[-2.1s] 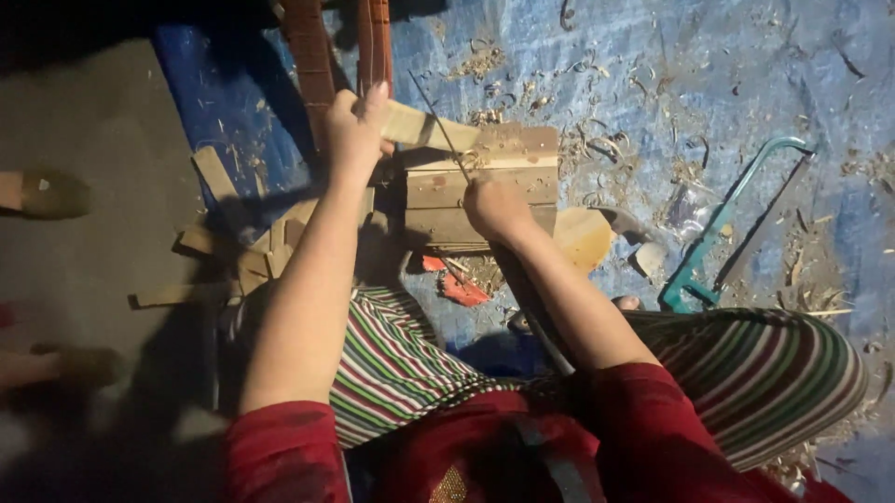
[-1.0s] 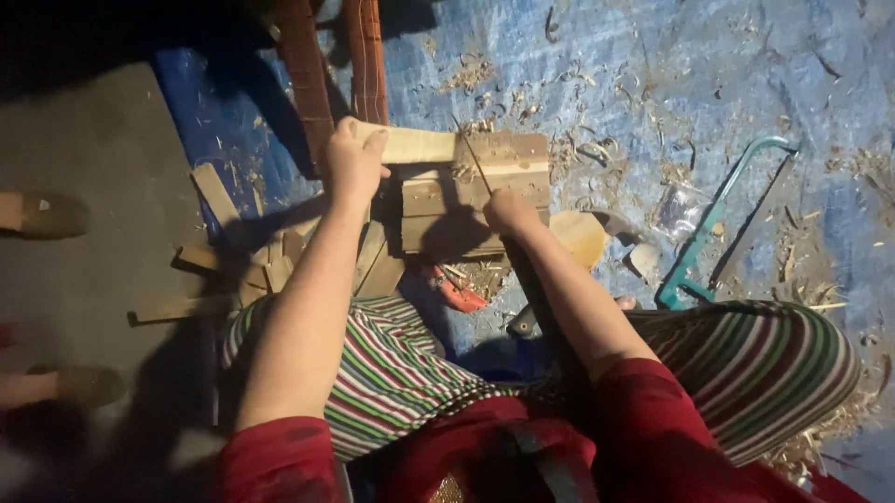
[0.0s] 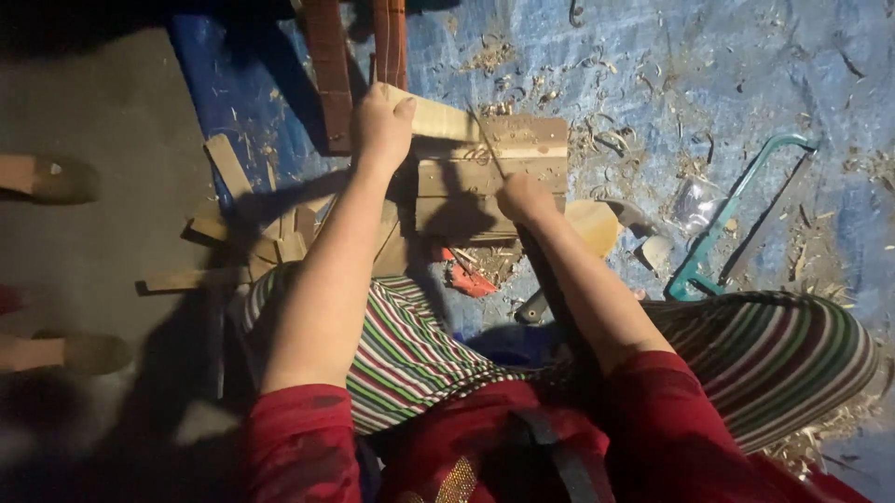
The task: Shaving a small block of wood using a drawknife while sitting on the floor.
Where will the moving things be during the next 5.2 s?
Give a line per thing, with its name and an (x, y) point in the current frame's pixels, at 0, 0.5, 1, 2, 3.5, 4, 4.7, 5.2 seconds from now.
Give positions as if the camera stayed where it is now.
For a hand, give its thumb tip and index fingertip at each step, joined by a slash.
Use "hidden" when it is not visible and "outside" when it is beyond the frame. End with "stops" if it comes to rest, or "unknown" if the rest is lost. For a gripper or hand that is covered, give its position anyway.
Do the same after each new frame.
long-handled curved knife: (509, 186) (539, 257) (537, 256) (532, 203) hidden hidden (830, 153) (720, 243)
pale tapered wooden slat with cross lines: (431, 117) (463, 158) (479, 150) (569, 152) (596, 167) stops
plain tan wooden slat: hidden hidden hidden hidden (293, 261) (306, 267) (376, 83) (543, 105)
left hand: (407, 105)/(398, 101) (404, 91)/(398, 84) (415, 34)/(436, 34) (484, 319)/(485, 281) (339, 289)/(321, 275) (321, 300)/(313, 298) (327, 148)/(366, 135) (530, 96)/(515, 87)
right hand: (507, 190)/(512, 201) (537, 160)/(514, 163) (518, 198)/(504, 196) (564, 176)/(579, 172) unknown

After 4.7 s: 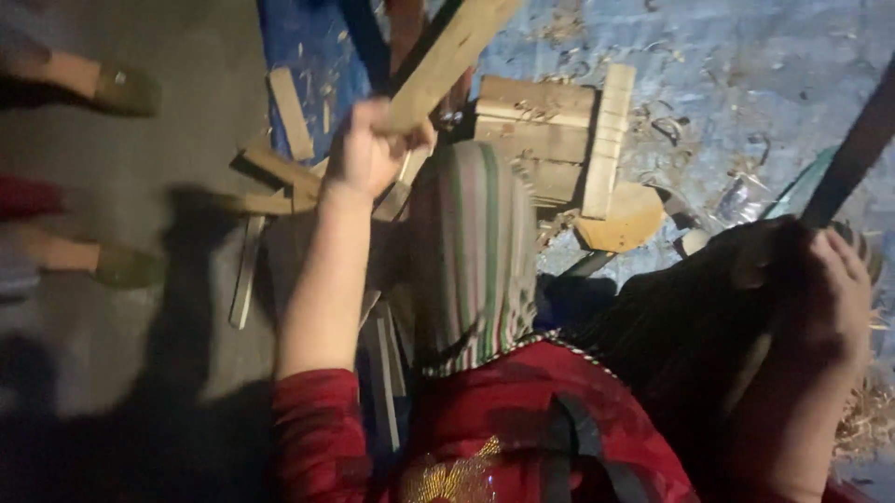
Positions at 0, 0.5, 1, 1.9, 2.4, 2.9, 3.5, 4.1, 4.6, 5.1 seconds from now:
long-handled curved knife: (811, 224) (705, 283) (559, 200) (542, 205) (540, 200) (528, 193) (536, 195) (529, 199) (522, 195) (516, 198)
plain tan wooden slat: (445, 59) (574, 123) (520, 143) (500, 148) (513, 142) (512, 143) (514, 139) (508, 143) (518, 138) (513, 135)
left hand: (381, 109)/(419, 107) (565, 112)/(552, 100) (498, 141)/(492, 116) (479, 160)/(468, 114) (484, 128)/(481, 113) (482, 129)/(475, 116) (492, 108)/(488, 111) (477, 121)/(472, 106) (484, 117)/(482, 97) (476, 104)/(471, 97)
right hand: (815, 243)/(799, 230) (696, 285)/(705, 276) (559, 216)/(564, 207) (544, 215)/(541, 214) (536, 199)/(534, 217) (527, 208)/(531, 199) (528, 202)/(534, 206) (529, 201)/(531, 214) (524, 212)/(530, 200) (520, 207)/(523, 211)

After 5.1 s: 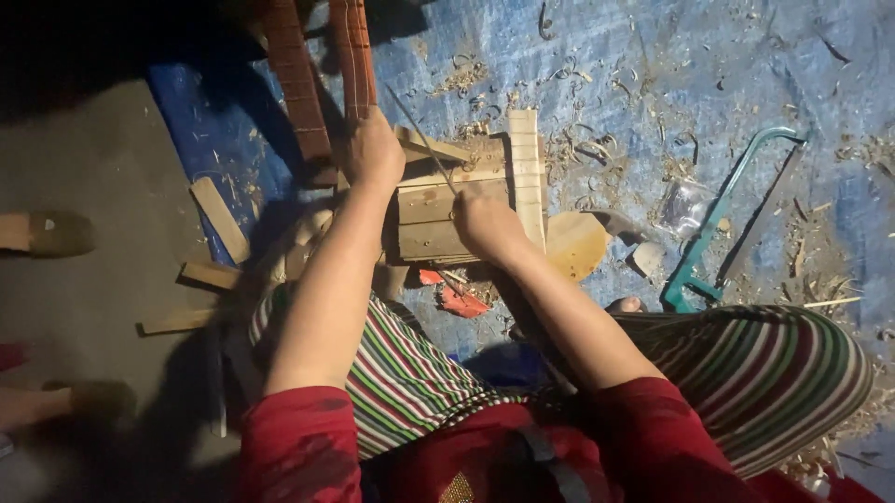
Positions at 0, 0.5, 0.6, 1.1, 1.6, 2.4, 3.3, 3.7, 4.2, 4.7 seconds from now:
long-handled curved knife: (460, 200) (465, 195) (472, 196) (475, 194) (486, 200) (459, 198) (475, 197) (483, 204) (472, 190) (468, 195)
left hand: (378, 130)/(375, 124) (377, 129)/(372, 117) (381, 130)/(376, 118) (378, 132)/(376, 123) (381, 136)/(375, 122) (371, 132)/(372, 122) (380, 141)/(372, 128) (403, 151)/(394, 101) (412, 139)/(412, 144) (415, 184)/(405, 160)
right hand: (457, 210)/(465, 212) (459, 209)/(466, 206) (469, 213)/(473, 207) (471, 214)/(474, 207) (484, 213)/(489, 214) (458, 212)/(464, 211) (472, 215)/(478, 210) (479, 222)/(481, 227) (463, 201)/(461, 204) (459, 203)/(465, 218)

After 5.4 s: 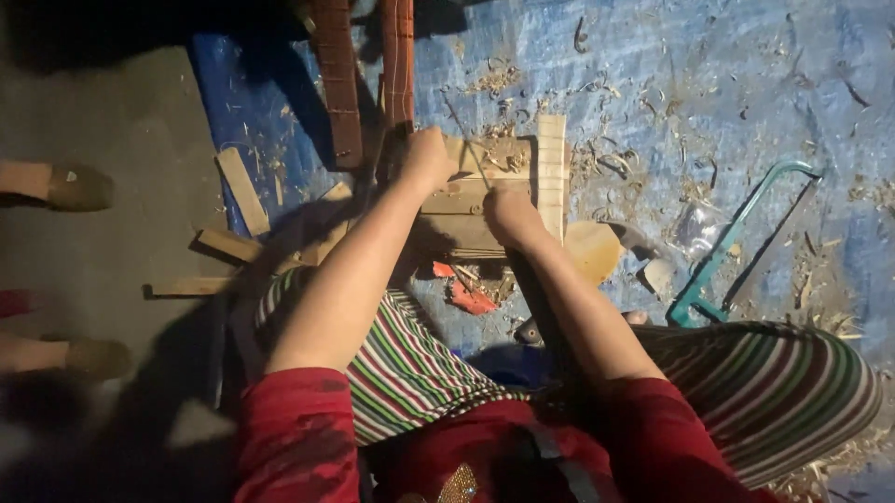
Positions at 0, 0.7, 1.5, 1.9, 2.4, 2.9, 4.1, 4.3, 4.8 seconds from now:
plain tan wooden slat: (456, 154) (448, 146) (447, 144) (446, 145) (442, 142) (444, 144) (449, 150) (444, 149) (441, 150)
left hand: (446, 169)/(436, 151) (448, 166)/(435, 147) (436, 155)/(426, 137) (438, 154)/(426, 139) (434, 149)/(418, 134) (429, 153)/(414, 139) (428, 159)/(417, 137) (432, 154)/(412, 133) (427, 152)/(414, 136)
right hand: (485, 199)/(486, 211) (485, 206)/(486, 216) (480, 208)/(482, 211) (494, 214)/(497, 205) (497, 217)/(499, 206) (495, 204)/(501, 212) (477, 192)/(477, 203) (497, 211)/(500, 208) (485, 200)/(490, 207)

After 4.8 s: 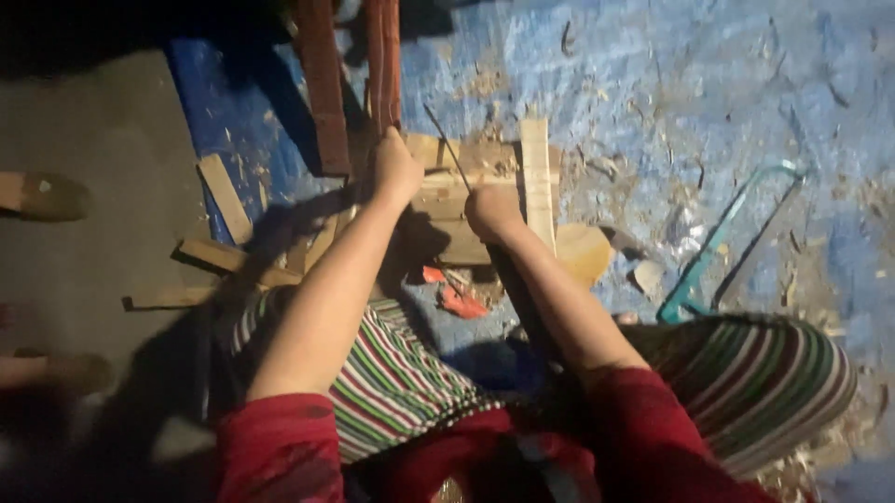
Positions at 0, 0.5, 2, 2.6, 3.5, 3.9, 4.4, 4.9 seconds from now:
long-handled curved knife: (474, 198) (479, 193) (462, 206) (494, 194) (479, 202) stops
plain tan wooden slat: (424, 151) (424, 145) (433, 151) (435, 134) stops
left hand: (409, 154)/(395, 137) (418, 152)/(402, 132) (400, 147)/(386, 111) (412, 136)/(403, 126) (415, 121)/(397, 118) (409, 124)/(400, 118) (417, 122)/(410, 110) (412, 124)/(401, 118)

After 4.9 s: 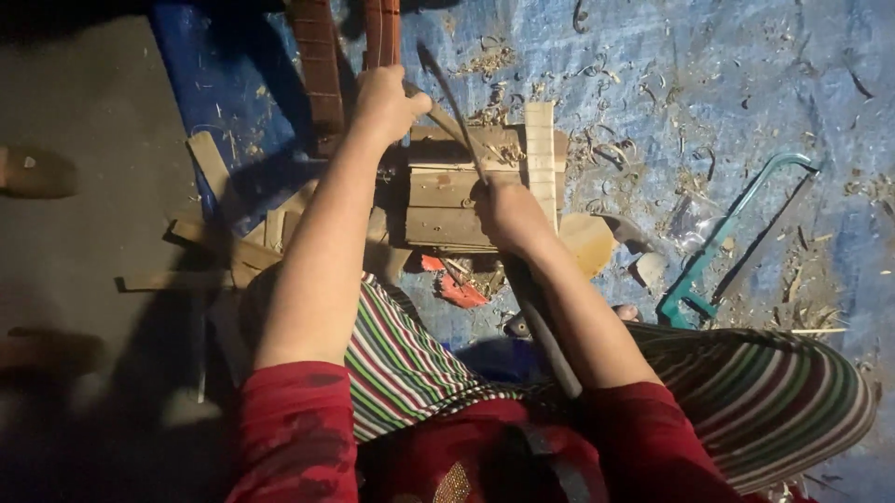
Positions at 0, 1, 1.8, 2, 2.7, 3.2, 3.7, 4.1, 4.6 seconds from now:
left hand: (420, 104)/(407, 97) (421, 91)/(415, 96) (421, 104)/(404, 67) (421, 103)/(409, 97) (410, 95)/(398, 88) (412, 102)/(398, 70) (404, 92)/(391, 68) (400, 95)/(392, 83) (404, 92)/(395, 83)
right hand: (481, 192)/(487, 200) (479, 192)/(483, 192) (483, 194)/(484, 209) (482, 194)/(483, 207) (487, 198)/(488, 212) (493, 201)/(497, 210) (502, 211)/(506, 210) (492, 204)/(494, 212) (495, 196)/(500, 205)

